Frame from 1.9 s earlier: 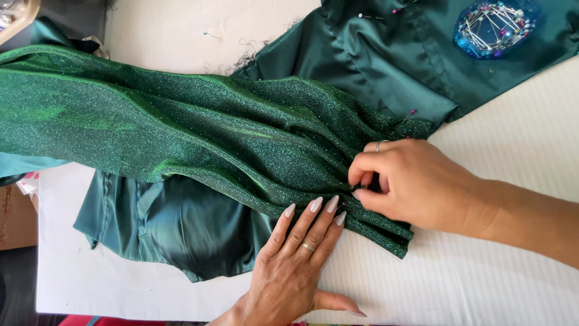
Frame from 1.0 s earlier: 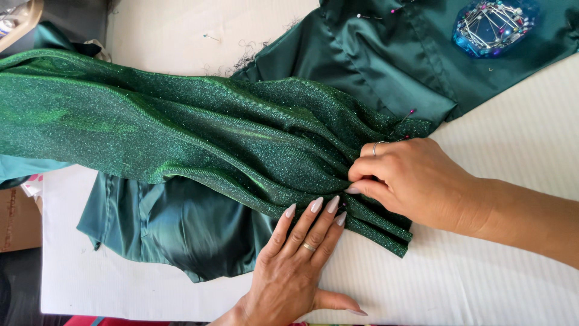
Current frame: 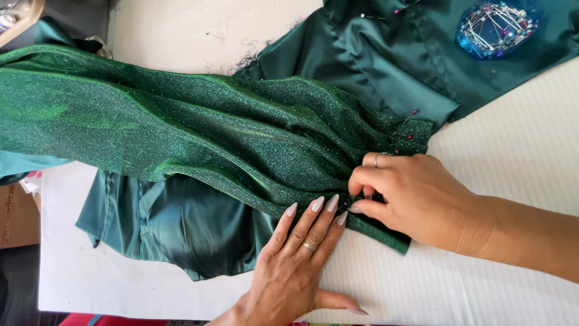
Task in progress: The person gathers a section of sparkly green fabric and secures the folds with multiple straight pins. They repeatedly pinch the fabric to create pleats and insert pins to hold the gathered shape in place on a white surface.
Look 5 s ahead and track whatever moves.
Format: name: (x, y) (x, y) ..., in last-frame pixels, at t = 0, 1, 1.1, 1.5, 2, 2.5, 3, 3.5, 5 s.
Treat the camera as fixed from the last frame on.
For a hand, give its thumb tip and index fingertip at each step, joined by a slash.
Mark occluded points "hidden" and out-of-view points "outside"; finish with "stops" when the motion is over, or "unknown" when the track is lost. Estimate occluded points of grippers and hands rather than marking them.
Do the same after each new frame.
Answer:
left hand: (364, 312)/(344, 215) (340, 202)/(333, 201) (337, 200)/(333, 205) (336, 206)/(333, 211) (332, 209)/(328, 214) (335, 209)/(330, 209) (336, 201)/(323, 204) (344, 197)/(332, 190) (340, 194)/(336, 180)
right hand: (356, 208)/(361, 197) (354, 216)/(359, 193) (352, 215)/(362, 200) (353, 216)/(365, 208) (350, 216)/(364, 204) (352, 218)/(366, 214) (358, 208)/(369, 216) (353, 207)/(382, 211) (354, 203)/(359, 192)

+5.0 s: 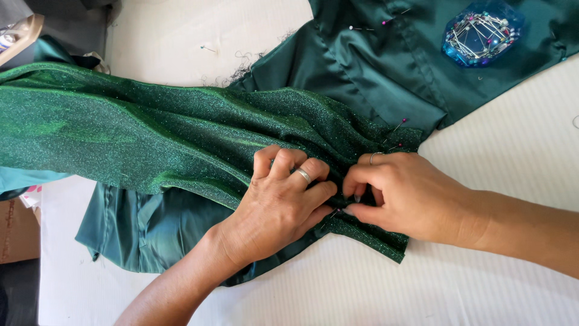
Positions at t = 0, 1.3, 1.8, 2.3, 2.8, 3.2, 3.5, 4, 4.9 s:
left hand: (334, 203)/(329, 190) (336, 197)/(348, 185) (328, 197)/(346, 184) (337, 200)/(345, 183) (336, 200)/(343, 183) (336, 199)/(341, 184) (334, 205)/(334, 190) (321, 208)/(312, 218) (335, 213)/(317, 213)
right hand: (348, 211)/(353, 200) (379, 180)/(377, 180) (378, 199)/(392, 193) (378, 195)/(385, 197) (366, 192)/(397, 202) (382, 193)/(422, 185) (359, 219)/(374, 212) (357, 215)/(370, 207) (359, 214)/(369, 225)

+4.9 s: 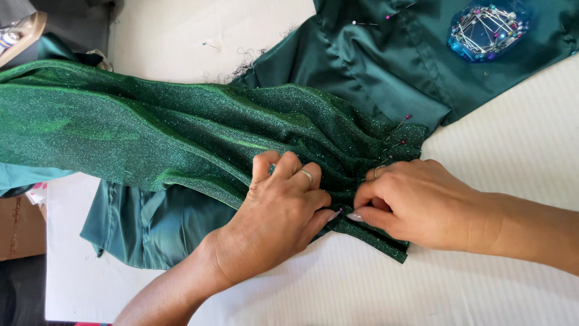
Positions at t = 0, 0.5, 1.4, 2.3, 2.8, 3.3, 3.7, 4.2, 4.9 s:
left hand: (337, 210)/(319, 210) (331, 212)/(312, 212) (334, 207)/(314, 199) (307, 209)/(290, 203) (329, 224)/(319, 212) (329, 210)/(322, 215) (326, 216)/(318, 212) (325, 216)/(313, 198) (325, 207)/(296, 197)
right hand: (360, 211)/(370, 222) (363, 218)/(372, 217) (356, 212)/(373, 212) (356, 212)/(379, 214) (357, 220)/(367, 216) (358, 215)/(369, 216) (358, 216)/(372, 214) (356, 215)/(372, 208) (357, 218)/(355, 208)

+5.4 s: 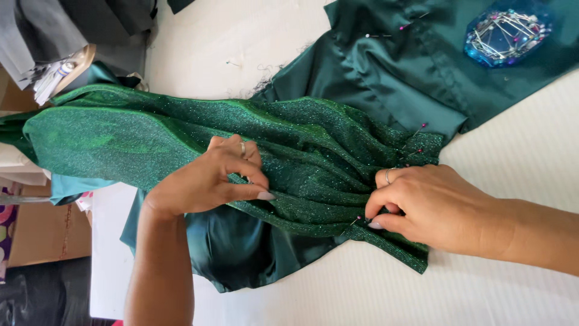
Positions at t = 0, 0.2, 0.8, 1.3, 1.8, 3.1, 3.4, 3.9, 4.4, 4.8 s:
left hand: (268, 199)/(266, 201) (268, 194)/(269, 196) (267, 193)/(269, 195) (261, 193)/(259, 201) (305, 228)/(281, 235) (371, 308)/(375, 231) (321, 208)/(318, 184) (322, 186)/(313, 188) (319, 193)/(310, 188) (368, 268)/(352, 233)
right hand: (374, 223)/(375, 222) (374, 223)/(376, 224) (370, 226)/(375, 206) (368, 222)/(382, 223) (368, 222)/(383, 221) (370, 215)/(382, 206) (366, 214)/(375, 209) (369, 210)/(380, 211) (387, 209)/(392, 204) (378, 215)/(397, 205)

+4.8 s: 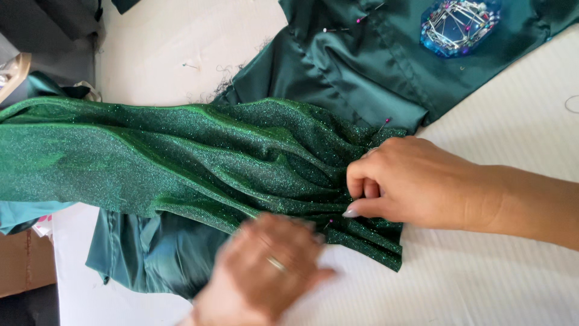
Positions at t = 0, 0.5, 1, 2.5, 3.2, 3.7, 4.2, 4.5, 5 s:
left hand: (340, 278)/(321, 244) (378, 308)/(350, 237) outside/(354, 234) (313, 219)/(307, 222) (313, 211)/(307, 222) (315, 218)/(306, 214) (271, 226)/(259, 224) (273, 225)/(262, 221) (272, 225)/(265, 231)
right hand: (349, 217)/(367, 205) (352, 205)/(365, 197) (354, 205)/(365, 195) (347, 235)/(346, 217) (345, 219)/(350, 221) (345, 219)/(340, 216) (347, 222)/(350, 211) (341, 223)/(355, 221) (346, 219)/(358, 223)

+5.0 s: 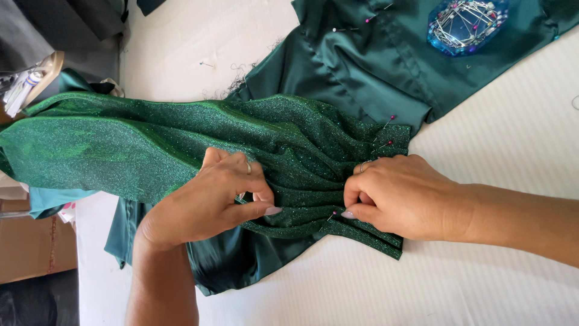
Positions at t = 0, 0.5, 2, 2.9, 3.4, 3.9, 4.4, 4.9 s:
sparkly green fabric: (210, 154) (210, 154) (210, 158) (200, 181) (220, 166) (218, 166) (216, 168) (224, 181)
straight pin: hidden hidden hidden hidden hidden hidden (456, 30) (363, 130)
left hand: (275, 212)/(269, 218) (277, 214)/(263, 214) (368, 271)/(338, 214) (368, 282)/(328, 216) (373, 281)/(324, 209) (365, 284)/(321, 210) (369, 281)/(322, 208) (360, 281)/(318, 214)
right hand: (347, 211)/(359, 215) (350, 214)/(363, 212) (349, 210)/(364, 209) (366, 210)/(380, 206) (496, 25)/(497, 25) (457, 31)/(468, 26) (468, 25)/(474, 30) (395, 123)/(366, 134)

